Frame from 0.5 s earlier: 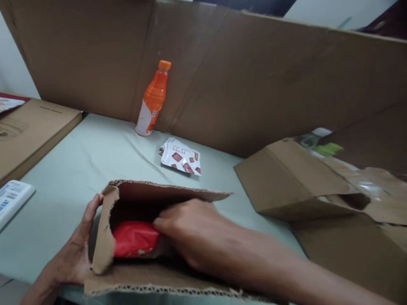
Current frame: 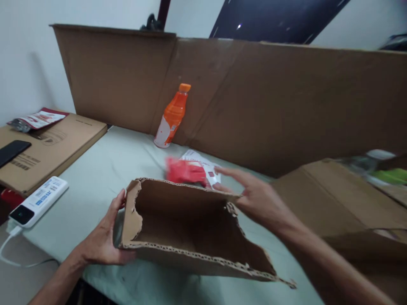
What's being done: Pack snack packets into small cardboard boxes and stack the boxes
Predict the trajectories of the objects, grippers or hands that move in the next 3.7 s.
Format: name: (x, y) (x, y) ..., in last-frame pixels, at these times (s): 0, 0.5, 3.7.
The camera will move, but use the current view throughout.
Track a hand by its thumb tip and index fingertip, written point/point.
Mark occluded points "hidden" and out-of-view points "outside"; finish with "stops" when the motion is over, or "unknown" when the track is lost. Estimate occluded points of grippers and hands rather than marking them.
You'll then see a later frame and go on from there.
small cardboard box: (191, 229) (84, 110) (101, 101)
left hand: (137, 254)/(123, 190) (88, 129)/(56, 110) (166, 296)/(173, 215)
right hand: (214, 182)/(209, 171) (189, 202)/(184, 197) (317, 180)/(294, 176)

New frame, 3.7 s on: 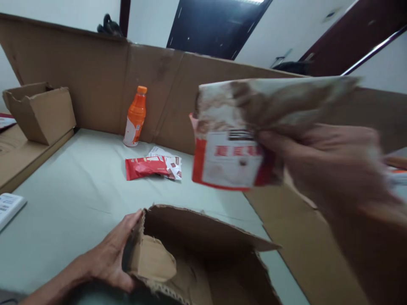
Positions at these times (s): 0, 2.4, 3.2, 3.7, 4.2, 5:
small cardboard box: (197, 261) hidden (30, 154) stops
small cardboard box: hidden (325, 265) (171, 286) (171, 286) (175, 268) (92, 170)
white and orange snack packet: (254, 131) (151, 160) stops
bunch of red and silver snack packets: hidden hidden (156, 268) (156, 266) (257, 206) (157, 151)
left hand: (136, 294)/(138, 213) (130, 256)/(140, 218) (122, 300)/(117, 207) (122, 298)/(122, 208) outside/(129, 212) (74, 195)/(44, 157)
right hand: (228, 167)/(218, 165) (336, 244)/(326, 243) (173, 286)/(150, 242) (174, 276)/(170, 277) (280, 199)/(264, 202) (166, 158)/(167, 149)

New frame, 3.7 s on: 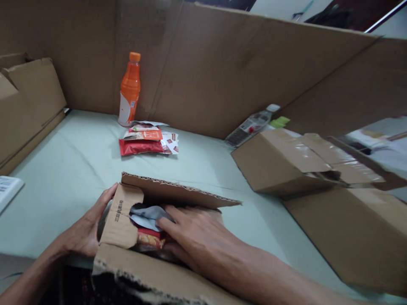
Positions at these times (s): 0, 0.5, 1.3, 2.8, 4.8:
small cardboard box: (162, 241) (164, 226) (84, 150) (72, 101) (72, 101)
bunch of red and silver snack packets: (149, 229) (240, 162) (150, 128) (156, 126) (156, 126)
left hand: (120, 254)/(116, 183) (120, 261)/(123, 185) (67, 175)/(31, 140) (125, 152)/(121, 145) (145, 280)/(141, 192)
right hand: (165, 235)/(162, 236) (262, 154)/(247, 159) (160, 135)/(160, 126) (167, 164)/(167, 152) unknown

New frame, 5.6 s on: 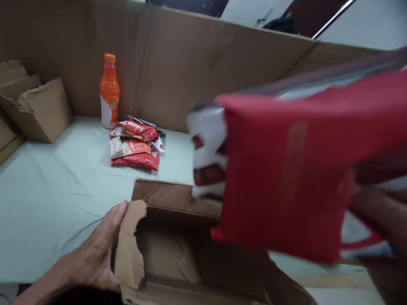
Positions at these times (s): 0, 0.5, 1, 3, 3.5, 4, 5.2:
small cardboard box: (191, 250) (151, 219) outside (15, 141) stops
small cardboard box: hidden hidden hidden hidden (203, 233) (171, 247) (168, 252)
bunch of red packet and white sachets: (286, 169) (168, 155) (171, 156) (170, 150) stops
purple and white tissue pack: hidden hidden hidden hidden (232, 237) (181, 234) (221, 165)
purple and white tissue pack: hidden hidden hidden hidden (195, 221) (146, 230) (139, 237)
left hand: (133, 289)/(120, 204) (99, 279)/(81, 198) (19, 180)/outside unknown
right hand: (307, 182)/(308, 203) (168, 148)/(168, 153) (185, 169)/(185, 167) unknown

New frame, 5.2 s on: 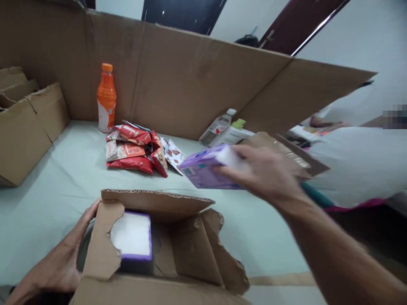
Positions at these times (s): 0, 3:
small cardboard box: (159, 250) (66, 115)
purple and white tissue pack: (211, 168) (184, 173)
purple and white tissue pack: (132, 237) (216, 188)
left hand: (103, 285)/(97, 200) (92, 162)/(83, 149)
right hand: (221, 161)/(221, 153) (213, 202)/(214, 193)

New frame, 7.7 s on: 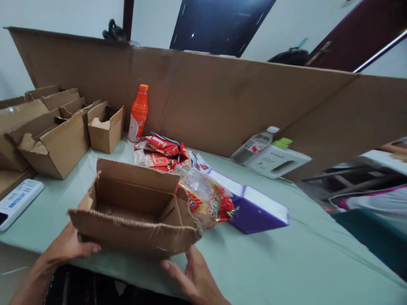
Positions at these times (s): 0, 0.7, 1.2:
small cardboard box: (137, 212) (136, 218) (131, 224)
left hand: (95, 250)/(91, 191) (46, 243)/(88, 210) (88, 236)/(106, 230)
right hand: (168, 255)/(165, 221) (189, 255)/(178, 264) (177, 273)/(160, 251)

